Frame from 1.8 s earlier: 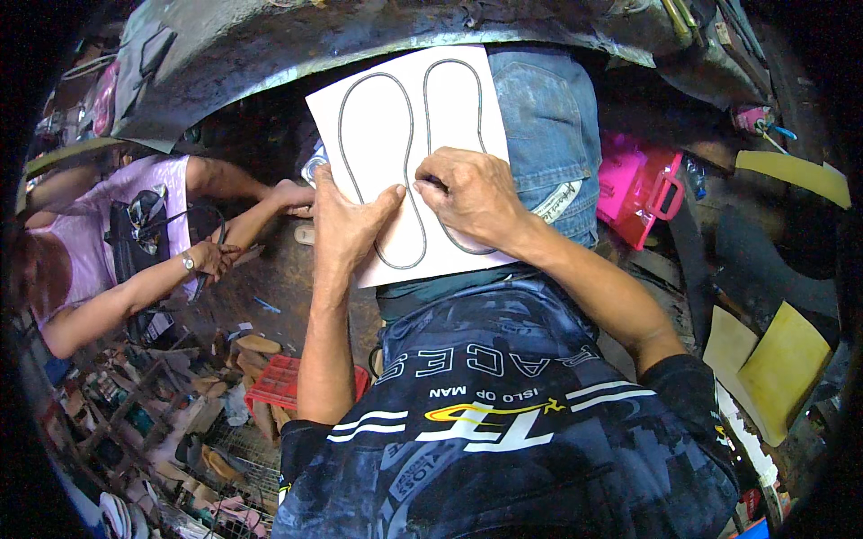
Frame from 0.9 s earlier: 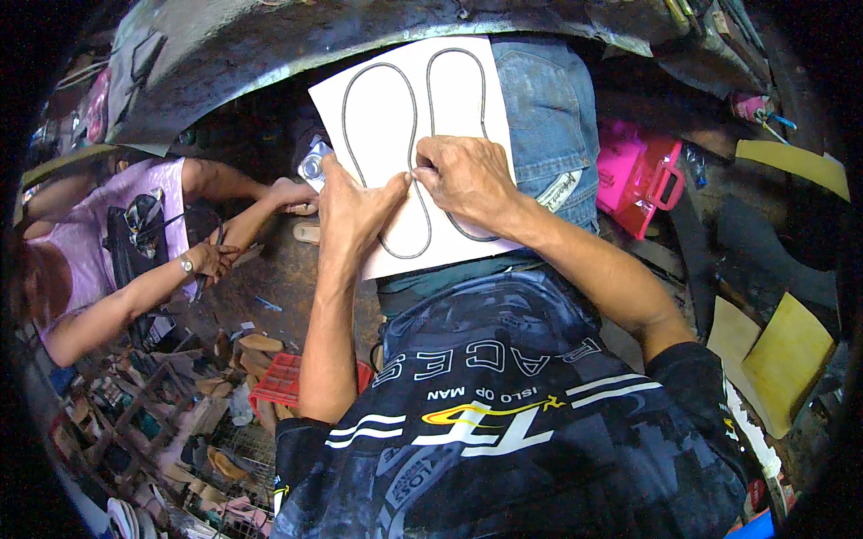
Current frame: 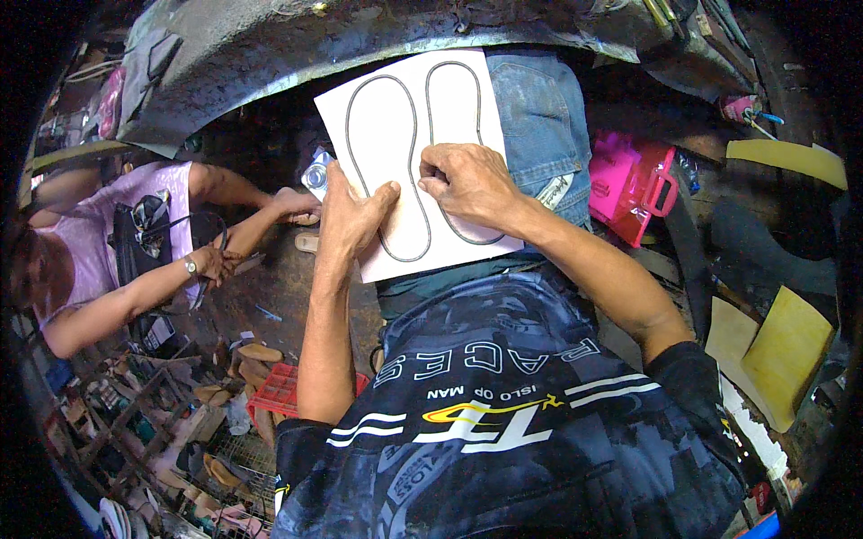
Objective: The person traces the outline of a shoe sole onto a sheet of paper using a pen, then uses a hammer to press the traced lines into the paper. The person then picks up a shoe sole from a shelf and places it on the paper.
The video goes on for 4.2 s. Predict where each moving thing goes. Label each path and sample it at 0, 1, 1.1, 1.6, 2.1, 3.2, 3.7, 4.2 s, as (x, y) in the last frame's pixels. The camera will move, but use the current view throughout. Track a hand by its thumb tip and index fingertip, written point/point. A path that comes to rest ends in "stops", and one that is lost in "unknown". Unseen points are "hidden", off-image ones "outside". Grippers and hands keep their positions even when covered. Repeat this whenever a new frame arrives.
white sheet with two sole outlines: (418, 159) (422, 161) (422, 160) (432, 166) (425, 141) (397, 163) (388, 179) (390, 183)
hammer with black wrapped handle: hidden outside outside outside outside (463, 130) (431, 121) (447, 146)
left hand: (398, 184)/(356, 164) (374, 218)/(348, 194) (377, 245)/(362, 211) (338, 224)/(356, 202) (345, 203)/(347, 190) (334, 216)/(318, 196) (349, 221)/(331, 201) (343, 227)/(319, 210)
right hand: (424, 182)/(430, 179) outside outside outside outside (436, 177)/(459, 142) (440, 166)/(472, 155) (451, 178)/(478, 157)

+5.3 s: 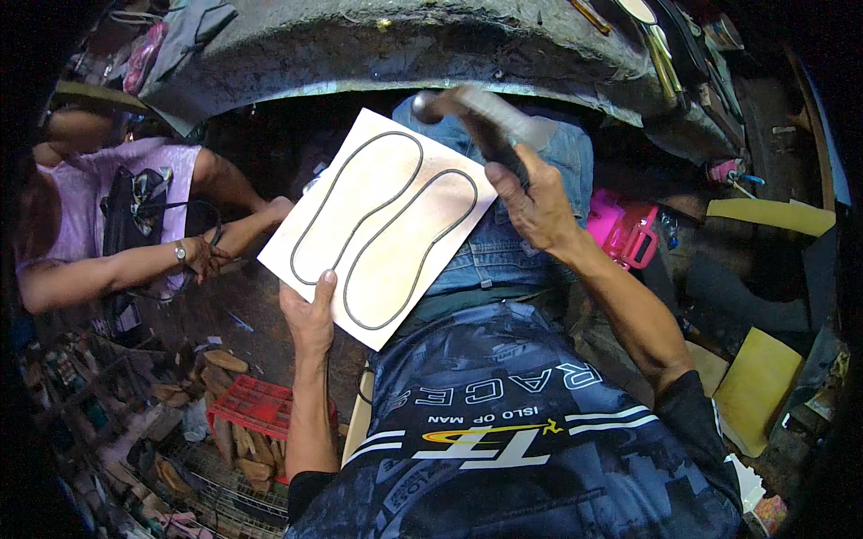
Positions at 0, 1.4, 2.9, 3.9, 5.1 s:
white sheet with two sole outlines: (380, 226) (417, 213) (486, 189) (491, 186) (448, 192)
hammer with black wrapped handle: (491, 137) (461, 135) (470, 136) (472, 196) (437, 152)
left hand: (330, 270)/(309, 249) (375, 232)/(357, 207) (402, 208)/(394, 184) (402, 208)/(384, 195) (373, 241)/(354, 235)
right hand: (475, 176)/(500, 182) (458, 160)/(491, 163) (467, 162)/(500, 171) (470, 211)/(501, 209) (444, 185)/(483, 177)

